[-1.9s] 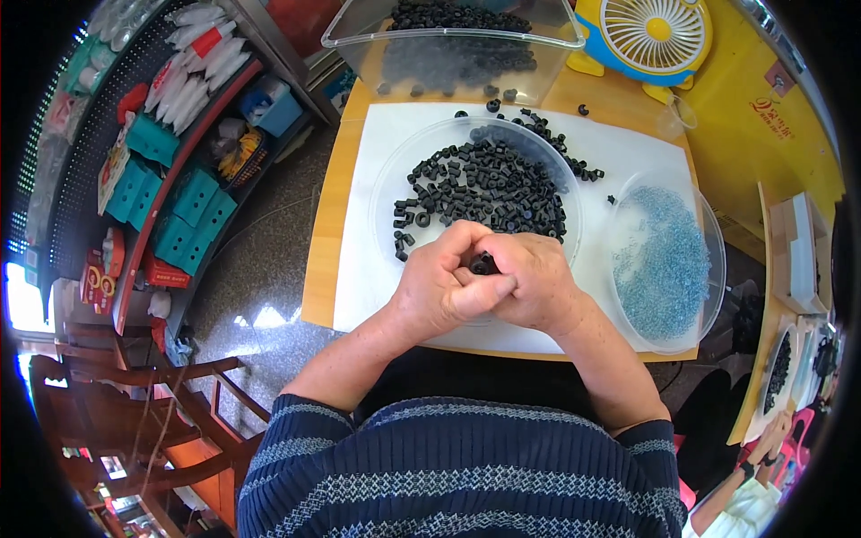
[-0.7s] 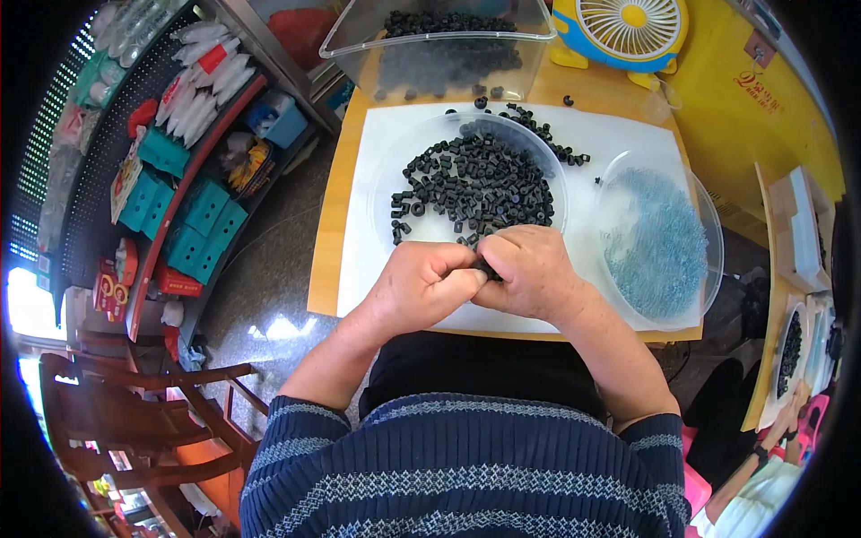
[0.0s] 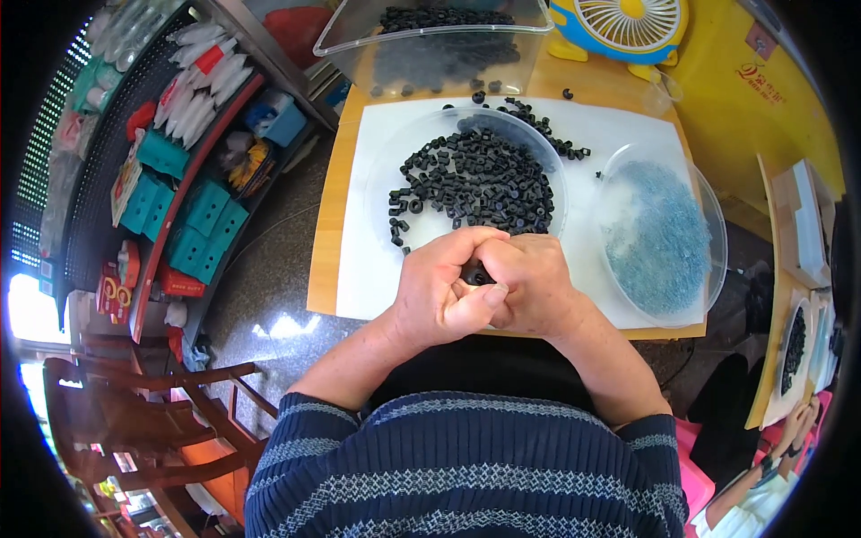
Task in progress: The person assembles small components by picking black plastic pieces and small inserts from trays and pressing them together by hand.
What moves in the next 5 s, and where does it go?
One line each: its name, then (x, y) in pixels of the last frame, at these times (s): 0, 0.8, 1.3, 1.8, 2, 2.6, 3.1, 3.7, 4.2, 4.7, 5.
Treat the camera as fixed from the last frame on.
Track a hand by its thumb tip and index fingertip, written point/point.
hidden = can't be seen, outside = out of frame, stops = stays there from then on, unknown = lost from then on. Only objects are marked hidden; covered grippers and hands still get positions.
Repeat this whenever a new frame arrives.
black plastic cap assembly: (475, 274) (473, 245) (473, 248) (479, 243) (478, 239) (482, 236) (492, 240) (492, 246) (491, 255) (475, 282) (484, 242)
left hand: (510, 289)/(502, 231) (474, 248)/(477, 238) (473, 251)/(479, 237) (475, 245)/(480, 232) (476, 240)/(481, 229) (478, 235)/(484, 226) (482, 233)/(491, 227) (484, 235)/(492, 232) (497, 289)/(495, 232) (509, 323)/(485, 250) (496, 272)/(477, 213)
right hand: (460, 289)/(499, 270) (491, 243)/(482, 230) (492, 238)/(486, 232) (494, 232)/(481, 225) (495, 231)/(481, 221) (491, 255)/(482, 207) (498, 251)/(490, 211) (486, 251)/(482, 208) (478, 263)/(485, 235) (454, 288)/(473, 278) (465, 252)/(476, 227)

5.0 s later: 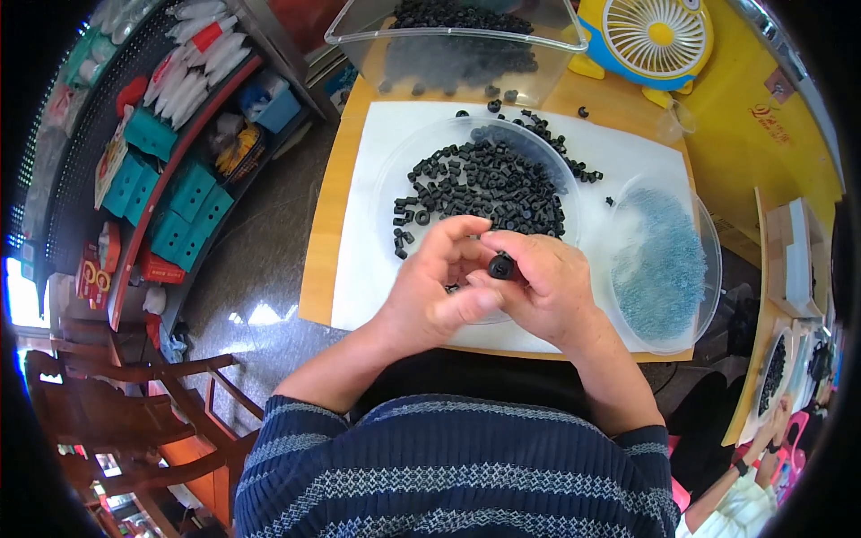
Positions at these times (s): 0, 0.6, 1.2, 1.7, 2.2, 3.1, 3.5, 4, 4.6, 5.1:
black plastic cap assembly: (500, 266) (495, 278) (504, 292) hidden hidden hidden hidden hidden hidden hidden
round black plastic cap: hidden hidden hidden hidden hidden (491, 235) (497, 241) (499, 248) (496, 250) (453, 173)
small translucent blue insert: hidden hidden hidden hidden hidden hidden (630, 227) (514, 243) hidden hidden
left hand: (514, 300)/(495, 235) (495, 283)/(485, 239) (492, 284)/(494, 248) outside (428, 203)/(438, 191) (486, 226)/(499, 218) (490, 229)/(504, 218) (491, 237)/(502, 227) (493, 238)/(497, 229) (448, 167)/(452, 158)
right hand: (480, 275)/(494, 250) (507, 283)/(506, 259) (500, 295)/(508, 273) (525, 270)/(524, 242) (574, 240)/(560, 219) (638, 240)/(633, 237) (639, 234)/(635, 221) (532, 250)/(529, 234) (516, 254)/(505, 231) (550, 229)/(545, 212)

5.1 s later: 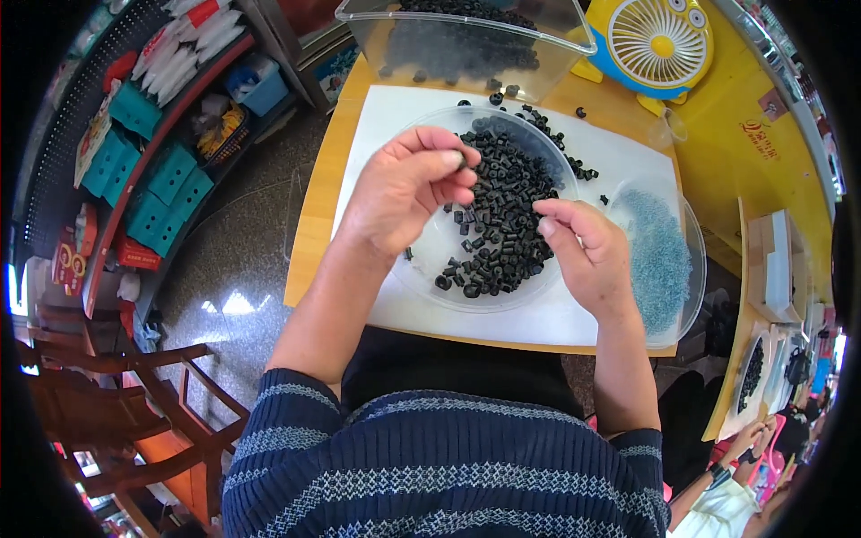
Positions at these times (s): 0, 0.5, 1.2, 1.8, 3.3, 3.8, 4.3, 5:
round black plastic cap: (460, 160) (424, 150) (417, 151) (426, 163) (438, 168) (472, 203) (501, 238) (525, 259)
small translucent blue insert: hidden hidden hidden hidden hidden (476, 201) (500, 221) (533, 249)
small black plastic sleeve: hidden hidden hidden hidden (524, 219) (517, 213) (517, 236) (540, 247)
left hand: (456, 153)/(461, 145) (419, 142)/(421, 132) (409, 144)/(412, 134) (419, 153)/(424, 145) (432, 162)/(444, 147) (470, 200)/(478, 182) (500, 229)/(505, 215) (522, 248)/(527, 233)
right hand: (551, 222)/(547, 204) (481, 207)/(464, 187) (499, 232)/(476, 221) (527, 222)/(509, 200) (538, 213)/(528, 197) (529, 210)/(517, 194) (534, 229)/(525, 223) (544, 258)/(536, 241)

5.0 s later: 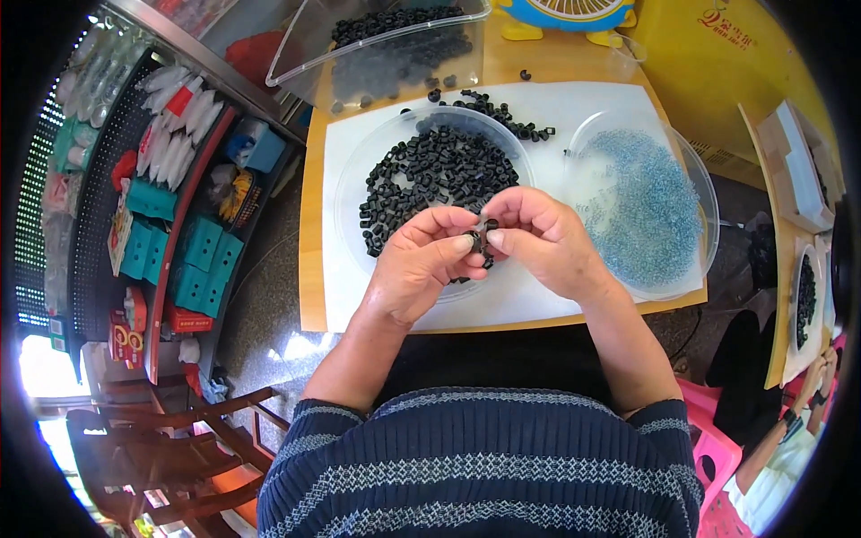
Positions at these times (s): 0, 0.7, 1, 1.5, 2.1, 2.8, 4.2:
left hand: (467, 232)/(471, 217) (465, 234)/(467, 219) (473, 242)/(471, 216) (473, 242)/(470, 212) (472, 244)/(463, 207) (465, 229)/(451, 197) (469, 249)/(485, 241)
right hand: (498, 236)/(486, 221) (491, 225)/(481, 217) (492, 226)/(481, 218) (495, 221)/(486, 218) (496, 227)/(484, 215) (486, 243)/(472, 210) (479, 252)/(478, 212)

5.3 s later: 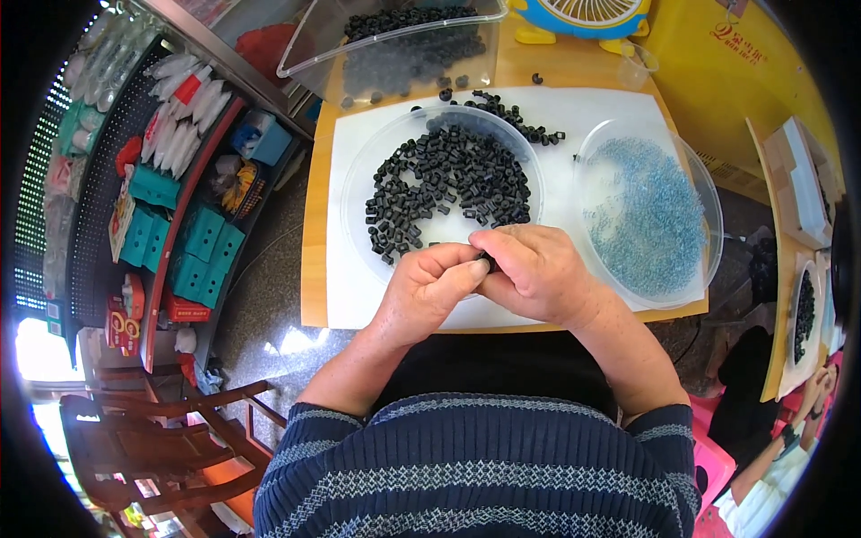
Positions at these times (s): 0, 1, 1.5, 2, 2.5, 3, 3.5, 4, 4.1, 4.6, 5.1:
round black plastic cap: (486, 262) (489, 296) (489, 268) (497, 271) (500, 289) (492, 286) (496, 269) (493, 270) (492, 270) (489, 261) (489, 262)
small black plastic sleeve: hidden hidden hidden (503, 259) (501, 267) (499, 275) (499, 260) hidden hidden hidden hidden
left hand: (481, 261)/(499, 260) (516, 324)/(502, 252) (487, 267)/(490, 252) (492, 286)/(476, 225) (521, 331)/(504, 240) (518, 336)/(494, 228) (491, 276)/(483, 245) (488, 273)/(502, 253) (486, 273)/(499, 254) (485, 261)/(494, 244) (475, 259)/(489, 251)
right hand: (484, 268)/(487, 242) (465, 314)/(484, 280) (482, 273)/(486, 231) (489, 278)/(511, 262) (481, 295)/(519, 282) (472, 296)/(500, 265) (480, 281)/(499, 249) (485, 280)/(488, 235) (484, 279)/(486, 233) (487, 273)/(481, 221) (487, 272)/(486, 228)

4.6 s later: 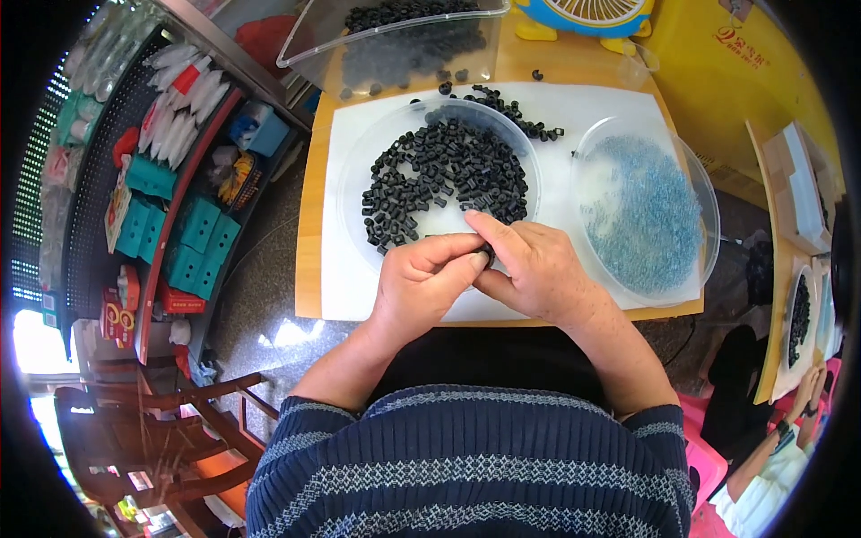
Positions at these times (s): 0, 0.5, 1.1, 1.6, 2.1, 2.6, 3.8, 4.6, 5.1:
round black plastic cap: (484, 254) (484, 255) (489, 260) (485, 272) (478, 262) (494, 249) (489, 252) (505, 273) (486, 243)
left hand: (480, 254)/(490, 237) (470, 252)/(485, 245) (488, 281)/(482, 226) (517, 306)/(490, 242) (513, 308)/(493, 208) (498, 265)/(477, 231) (487, 262)/(475, 215) (524, 301)/(510, 244) (496, 243)/(494, 244)
right hand: (482, 267)/(477, 214) (482, 265)/(482, 221) (480, 271)/(485, 233) (459, 282)/(481, 257) (463, 282)/(474, 241) (472, 268)/(480, 218) (486, 261)/(496, 234) (494, 300)/(505, 273) (492, 257)/(519, 245)

